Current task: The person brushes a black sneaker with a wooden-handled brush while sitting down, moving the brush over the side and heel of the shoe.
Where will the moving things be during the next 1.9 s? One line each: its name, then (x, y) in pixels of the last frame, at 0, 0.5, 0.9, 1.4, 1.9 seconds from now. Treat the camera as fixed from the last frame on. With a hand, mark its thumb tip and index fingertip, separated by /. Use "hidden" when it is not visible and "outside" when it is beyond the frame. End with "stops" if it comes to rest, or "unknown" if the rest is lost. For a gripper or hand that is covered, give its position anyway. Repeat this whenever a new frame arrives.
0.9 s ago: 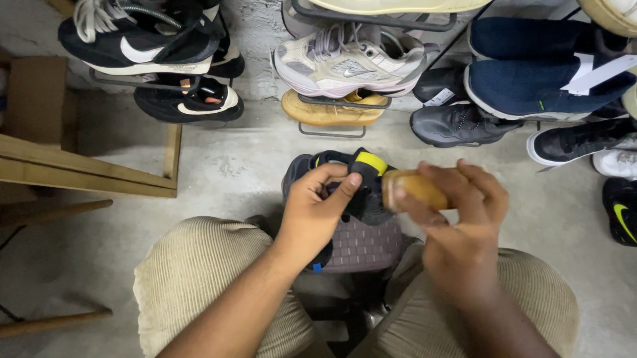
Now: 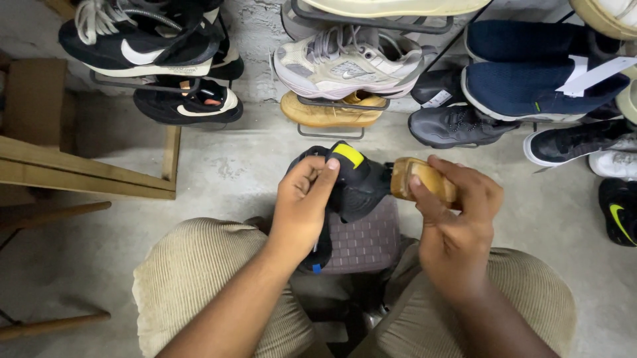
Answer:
black sneaker with yellow tab: (334, 199) (329, 207) (320, 211) (327, 213) (327, 212)
wooden-handled shoe brush: (422, 183) (358, 242) (371, 227) (366, 258) (383, 233)
left hand: (333, 163)/(341, 177) (321, 161)/(313, 188) (305, 160)/(300, 185) (332, 176)/(324, 202) (335, 170)/(321, 193)
right hand: (425, 192)/(406, 186) (348, 255)/(362, 231) (377, 224)/(371, 224) (358, 294)/(362, 286) (387, 248)/(383, 247)

